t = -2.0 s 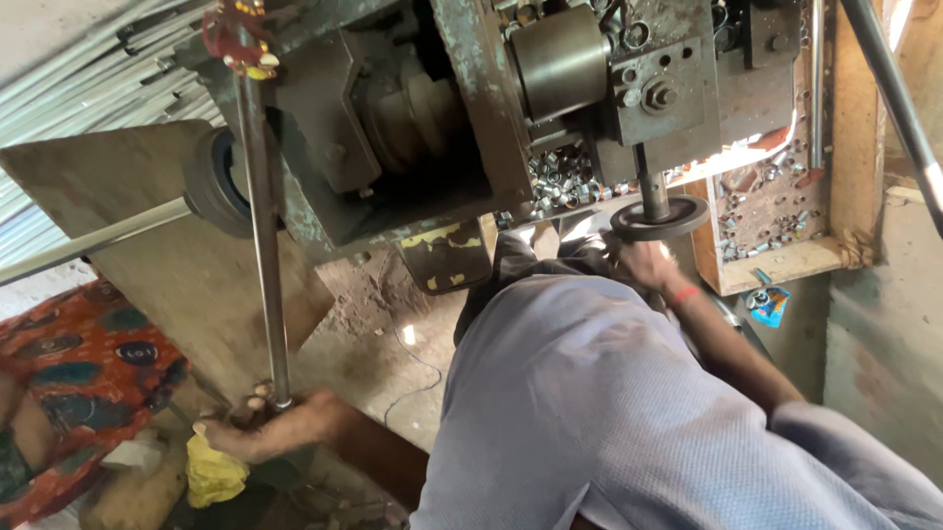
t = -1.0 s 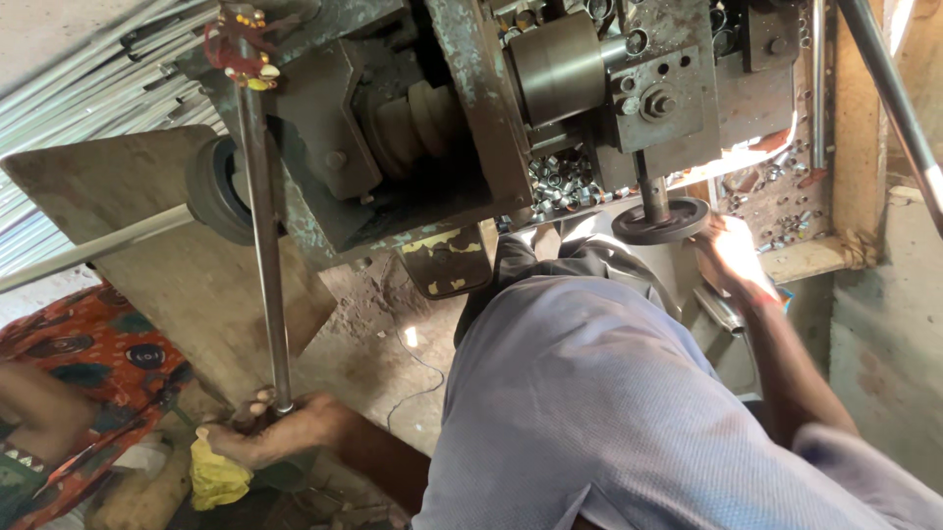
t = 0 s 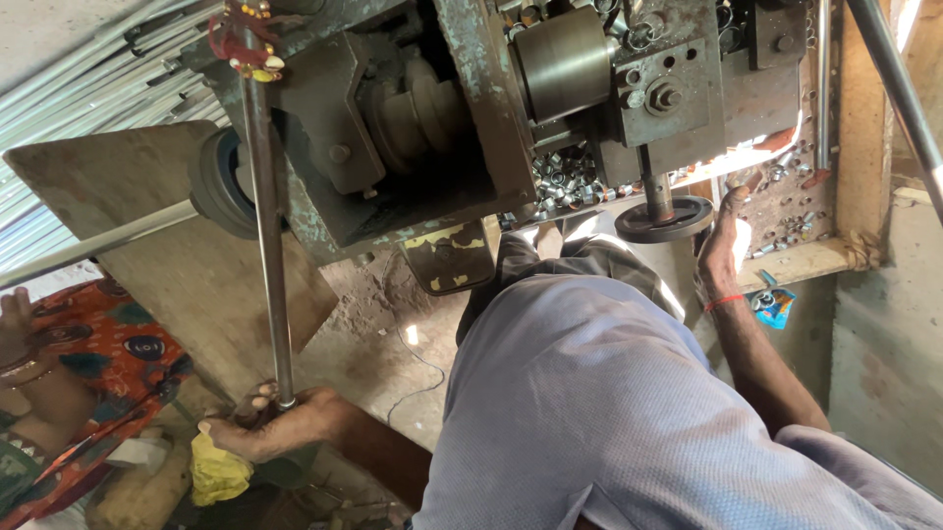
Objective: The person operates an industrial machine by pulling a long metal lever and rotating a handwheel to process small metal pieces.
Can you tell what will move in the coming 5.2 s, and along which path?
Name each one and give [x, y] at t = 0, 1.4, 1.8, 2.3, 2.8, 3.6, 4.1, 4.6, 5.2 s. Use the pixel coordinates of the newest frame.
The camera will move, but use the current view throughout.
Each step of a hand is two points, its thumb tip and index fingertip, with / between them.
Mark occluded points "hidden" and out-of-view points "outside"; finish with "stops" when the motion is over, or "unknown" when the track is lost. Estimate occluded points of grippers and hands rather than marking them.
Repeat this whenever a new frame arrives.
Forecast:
right hand: [750, 192]/[722, 185] [676, 234]/[655, 219] [717, 203]/[686, 230] [744, 185]/[725, 179] [646, 215]/[636, 221] [656, 243]/[639, 234] [718, 202]/[685, 231] [752, 187]/[713, 181] [682, 221]/[672, 232]

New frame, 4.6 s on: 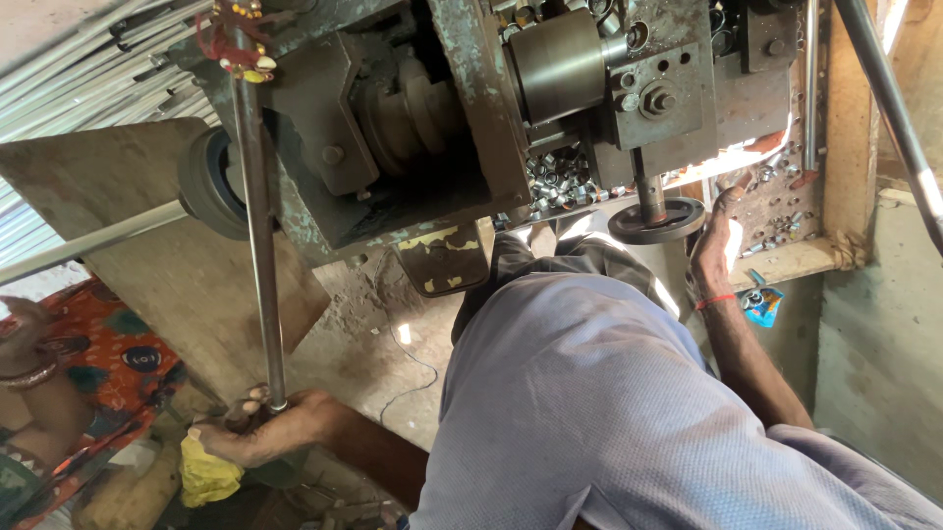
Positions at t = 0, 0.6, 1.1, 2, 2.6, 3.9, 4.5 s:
left hand: [203, 439]/[222, 411] [201, 438]/[209, 410] [238, 412]/[200, 431] [200, 440]/[213, 415] [251, 402]/[206, 428] [248, 408]/[199, 426] [203, 443]/[210, 411]
right hand: [742, 188]/[704, 182] [674, 221]/[663, 231] [635, 233]/[628, 233] [731, 195]/[709, 185] [743, 184]/[677, 209] [648, 238]/[632, 244] [731, 199]/[684, 207]

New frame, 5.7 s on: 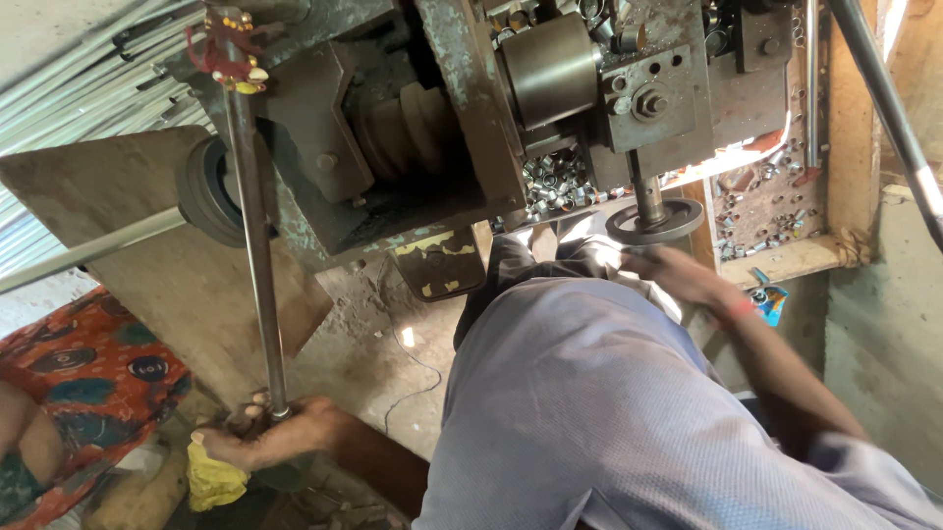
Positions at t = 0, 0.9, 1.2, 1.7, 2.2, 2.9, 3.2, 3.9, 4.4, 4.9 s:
left hand: [216, 444]/[201, 431] [212, 449]/[207, 418] [212, 457]/[210, 420] [204, 446]/[207, 415] [215, 447]/[200, 422] [219, 446]/[200, 425] [209, 449]/[206, 418] [208, 444]/[209, 416] [208, 446]/[215, 420] [286, 403]/[223, 440]
right hand: [650, 240]/[623, 258] [653, 231]/[636, 247] [741, 193]/[718, 181] [720, 199]/[687, 208] [669, 238]/[648, 249] [663, 236]/[653, 241] [637, 244]/[624, 257] [744, 186]/[721, 172] [652, 223]/[643, 225] [644, 214]/[638, 211]

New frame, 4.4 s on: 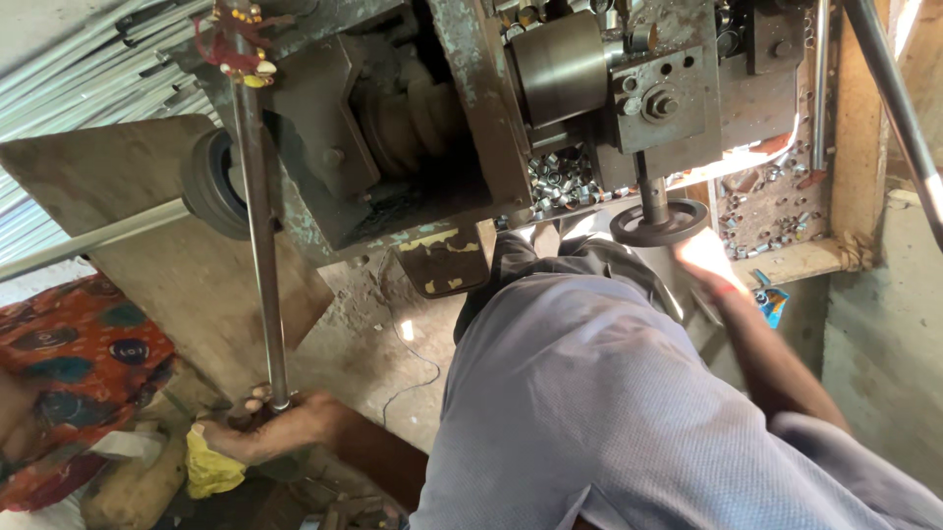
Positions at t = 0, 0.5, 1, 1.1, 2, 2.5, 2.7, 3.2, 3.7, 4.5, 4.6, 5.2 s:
left hand: [208, 435]/[215, 410] [286, 395]/[222, 430] [210, 434]/[216, 403] [207, 436]/[211, 405] [212, 437]/[206, 403] [221, 429]/[209, 407] [274, 397]/[229, 427] [220, 430]/[215, 405] [207, 436]/[221, 408] [218, 439]/[204, 429] [274, 401]/[216, 427] [281, 395]/[223, 430]
right hand: [655, 223]/[646, 224] [648, 213]/[642, 210] [636, 238]/[638, 241] [634, 236]/[628, 251] [671, 213]/[663, 245] [649, 249]/[631, 248] [654, 222]/[644, 219] [674, 228]/[657, 214] [739, 199]/[709, 192] [611, 241]/[609, 244] [640, 225]/[638, 225] [625, 231]/[619, 220]

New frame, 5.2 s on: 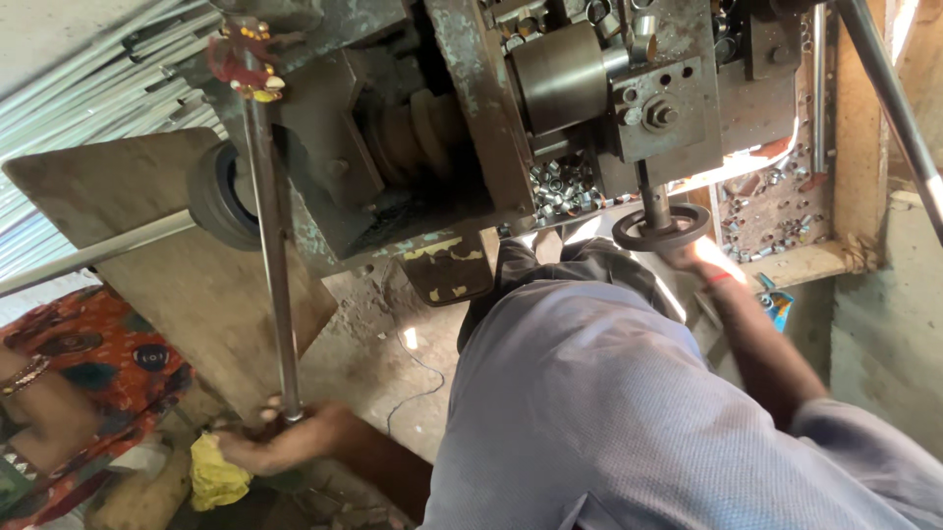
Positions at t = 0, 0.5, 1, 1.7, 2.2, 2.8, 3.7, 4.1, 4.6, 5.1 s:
left hand: [286, 405]/[228, 440] [230, 442]/[217, 426] [223, 450]/[235, 429] [222, 444]/[219, 422] [276, 402]/[232, 440] [225, 449]/[219, 417] [232, 440]/[222, 423] [264, 411]/[219, 431] [244, 426]/[215, 433] [229, 445]/[223, 427]
right hand: [627, 236]/[621, 225] [632, 247]/[634, 253] [738, 192]/[721, 178] [659, 227]/[652, 232] [653, 220]/[641, 227] [635, 246]/[630, 261] [697, 211]/[674, 248] [681, 233]/[666, 242] [636, 235]/[634, 223] [634, 247]/[629, 257]

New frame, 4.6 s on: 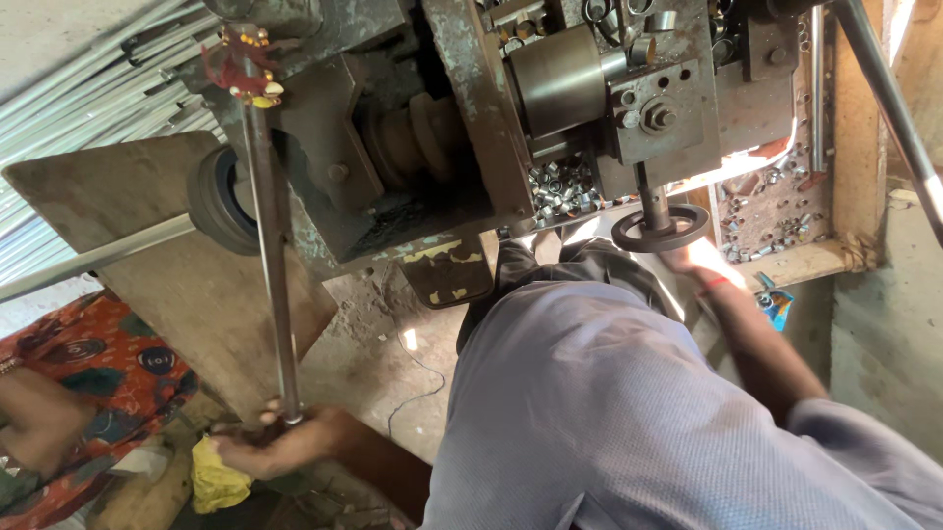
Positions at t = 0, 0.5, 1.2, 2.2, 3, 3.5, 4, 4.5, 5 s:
left hand: [245, 430]/[216, 436] [231, 449]/[225, 431] [214, 456]/[218, 421] [280, 409]/[236, 443] [219, 455]/[229, 423] [229, 444]/[215, 424] [221, 453]/[216, 418] [248, 430]/[221, 445] [214, 451]/[217, 422]
right hand: [636, 236]/[633, 224] [634, 248]/[629, 258] [747, 186]/[707, 181] [658, 220]/[654, 218] [725, 216]/[680, 224] [748, 197]/[722, 190] [686, 231]/[671, 223] [655, 235]/[642, 215] [640, 252]/[637, 263]

